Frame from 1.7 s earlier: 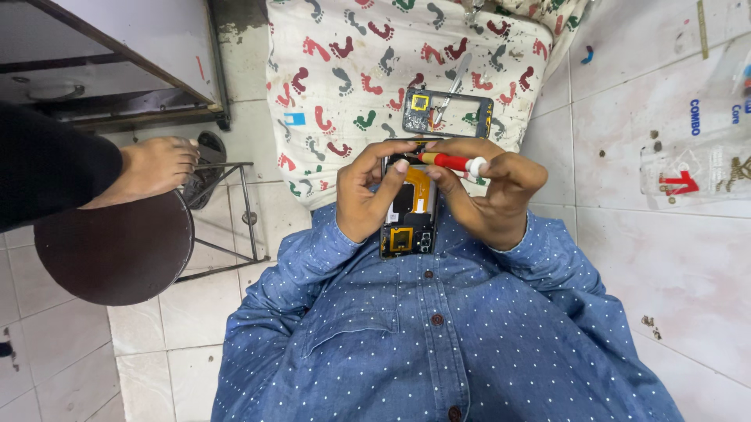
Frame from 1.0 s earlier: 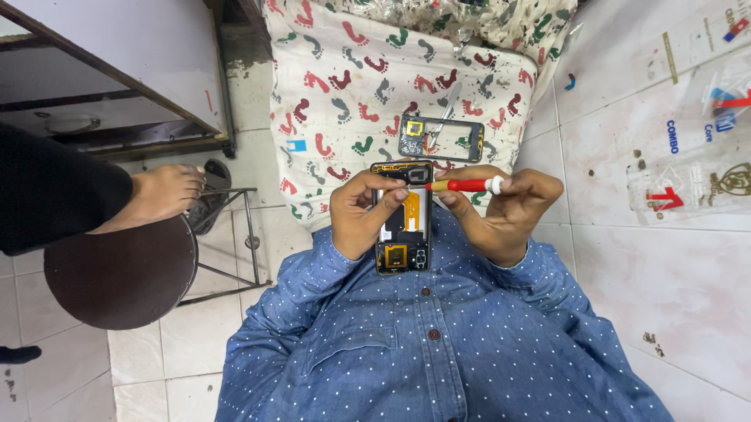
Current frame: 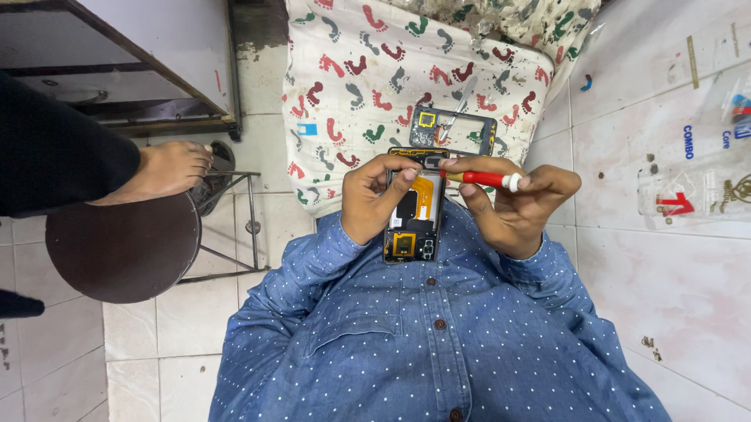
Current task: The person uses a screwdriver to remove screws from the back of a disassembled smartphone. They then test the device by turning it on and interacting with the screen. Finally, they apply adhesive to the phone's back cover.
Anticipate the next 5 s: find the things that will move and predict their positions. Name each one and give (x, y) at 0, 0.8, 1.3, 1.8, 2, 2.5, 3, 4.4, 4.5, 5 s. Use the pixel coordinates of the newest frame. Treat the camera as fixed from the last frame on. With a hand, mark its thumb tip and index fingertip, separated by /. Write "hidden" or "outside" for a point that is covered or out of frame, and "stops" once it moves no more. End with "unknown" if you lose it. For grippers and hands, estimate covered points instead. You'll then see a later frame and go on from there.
red screwdriver with white cap: (472, 177) (450, 148) (443, 145) (434, 153) (433, 165) (438, 171) (468, 147) (480, 147) (475, 149) (460, 158)
left hand: (410, 174)/(414, 170) (416, 177)/(407, 135) (414, 176)/(410, 137) (413, 177)/(410, 140) (415, 178)/(412, 140) (415, 183)/(415, 146) (408, 177)/(410, 160) (414, 178)/(399, 133) (415, 181)/(390, 123) (413, 182)/(402, 133)
right hand: (462, 184)/(520, 182) (438, 159)/(492, 149) (429, 158)/(477, 140) (424, 164)/(463, 155) (412, 174)/(462, 168) (417, 177)/(462, 173) (456, 158)/(512, 141) (464, 149)/(528, 142) (458, 153)/(522, 148) (431, 164)/(493, 153)

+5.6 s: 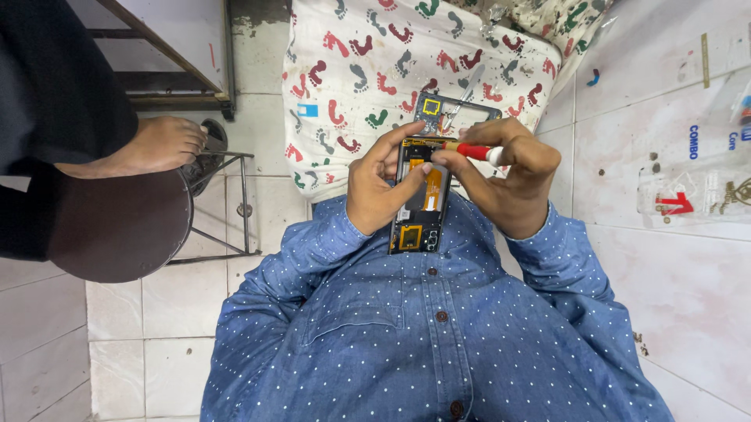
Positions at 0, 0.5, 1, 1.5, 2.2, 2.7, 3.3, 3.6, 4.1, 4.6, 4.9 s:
red screwdriver with white cap: (469, 150) (472, 153) (459, 153) (472, 148) (477, 160) (496, 168) (484, 167) (490, 156) (493, 150) (485, 150) (474, 152)
left hand: (425, 168)/(418, 123) (426, 172)/(420, 124) (426, 169)/(421, 123) (422, 166)/(413, 127) (415, 169)/(413, 162) (408, 165)/(409, 157) (409, 163)/(408, 157) (416, 159)/(414, 149) (423, 166)/(400, 103) (422, 164)/(401, 107) (419, 164)/(399, 112)
right hand: (444, 156)/(503, 144) (443, 154)/(500, 156) (436, 160)/(487, 161) (449, 152)/(516, 154) (459, 166)/(524, 159) (478, 170)/(547, 171) (471, 173)/(532, 174) (466, 155)/(540, 153) (472, 146)/(541, 159) (456, 152)/(525, 151) (458, 162)/(516, 161)

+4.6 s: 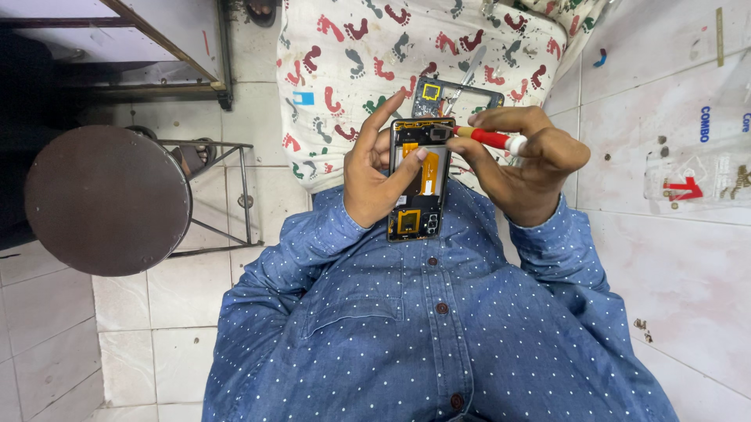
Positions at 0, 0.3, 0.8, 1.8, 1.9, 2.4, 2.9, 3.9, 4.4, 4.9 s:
red screwdriver with white cap: (485, 137) (472, 140) (475, 137) (476, 130) (487, 124) (480, 143) (493, 152) (515, 143) (512, 127) (500, 137)
left hand: (420, 152)/(397, 93) (417, 153)/(396, 98) (415, 153)/(397, 102) (411, 150)/(395, 103) (412, 147)/(407, 108) (413, 151)/(414, 143) (409, 147)/(415, 142) (419, 150)/(407, 99) (418, 153)/(407, 102) (418, 155)/(408, 109)
right hand: (454, 140)/(526, 138) (457, 150)/(518, 149) (445, 134)/(512, 140) (458, 136)/(518, 137) (469, 132)/(530, 131) (464, 149)/(528, 145) (476, 155)/(543, 156) (492, 142)/(572, 149) (488, 127)/(555, 131) (472, 132)/(547, 136)

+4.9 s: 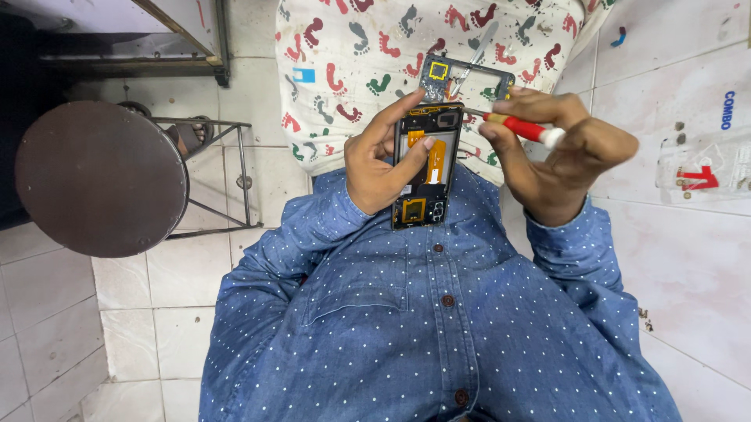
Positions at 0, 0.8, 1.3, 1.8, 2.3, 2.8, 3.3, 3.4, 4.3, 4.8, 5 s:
opened smartphone: (425, 165) (424, 169) (424, 165) (422, 164) (416, 151) (427, 146) (436, 112) (436, 113) (401, 100) stops
red screwdriver with white cap: (516, 125) (516, 125) (515, 119) (529, 99) (474, 83) (471, 93) stops
left hand: (425, 143)/(416, 93) (423, 146)/(414, 97) (422, 144)/(413, 98) (418, 135)/(398, 80) (403, 109)/(407, 69) (386, 94)/(430, 101) (397, 114)/(399, 78) (396, 113)/(405, 77) (348, 80)/(430, 80) (347, 83)/(426, 78) (346, 85)/(423, 72)
right hand: (484, 119)/(567, 126) (487, 116)/(560, 131) (494, 116)/(564, 130) (514, 99)/(586, 96) (462, 94)/(470, 64) (450, 135)/(453, 124) (464, 119)/(484, 85) (463, 120)/(490, 91) (429, 211)/(423, 182) (417, 213)/(407, 191) (429, 205)/(420, 180)

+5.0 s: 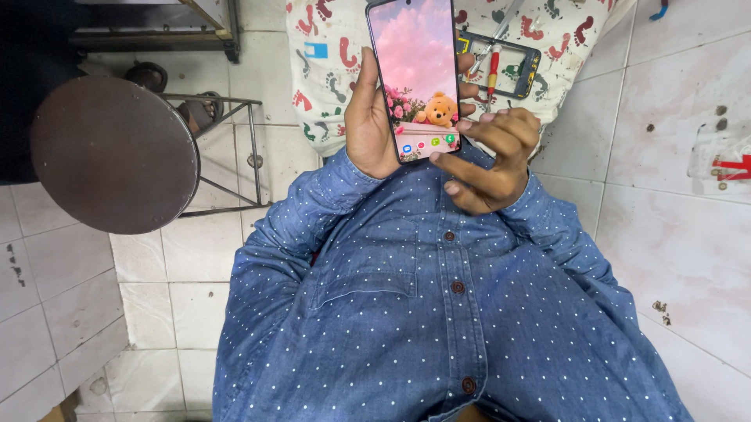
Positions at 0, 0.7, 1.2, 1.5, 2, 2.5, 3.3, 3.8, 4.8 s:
opened smartphone: (415, 77) (440, 95) stops
left hand: (361, 54)/(445, 41) (388, 68)/(441, 61) (390, 68)/(461, 67) (390, 67)/(443, 59) (386, 70)/(452, 60) (390, 67)/(451, 63) (393, 69)/(461, 65) stops
right hand: (444, 186)/(435, 159) (438, 157)/(442, 123) (446, 137)/(453, 107) (446, 138)/(453, 111) (444, 142)/(450, 114) (447, 139)/(452, 117) stops

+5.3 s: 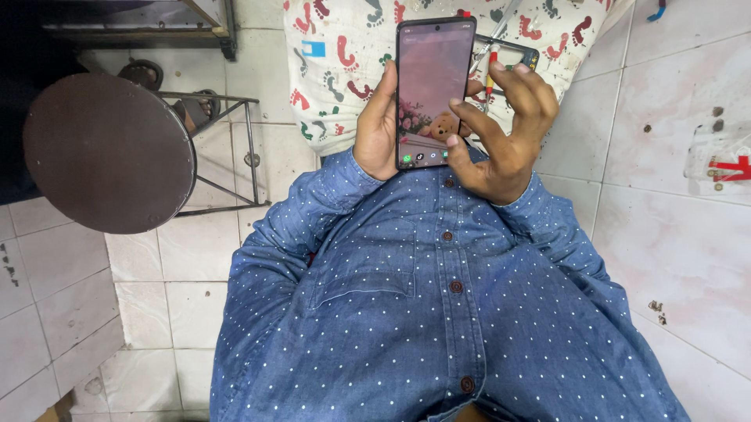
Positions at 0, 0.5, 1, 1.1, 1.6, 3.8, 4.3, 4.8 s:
opened smartphone: (433, 93) (417, 87) (414, 87) (413, 87) (413, 84) (376, 76) (390, 117) (390, 117)
dark phone back cover: hidden hidden hidden hidden hidden outside (402, 49) (412, 58)
left hand: (384, 65)/(450, 60) (367, 59)/(443, 54) (366, 60)/(439, 61) (366, 60)/(440, 58) (359, 66)/(413, 55) (384, 49)/outside (405, 69)/(396, 29) (412, 77)/(401, 40)
right hand: (454, 134)/(459, 107) (476, 124)/(497, 91) (472, 121)/(493, 87) (473, 121)/(492, 88) (452, 136)/(464, 121) outside (459, 104)/(468, 61) (453, 65)/(469, 63)

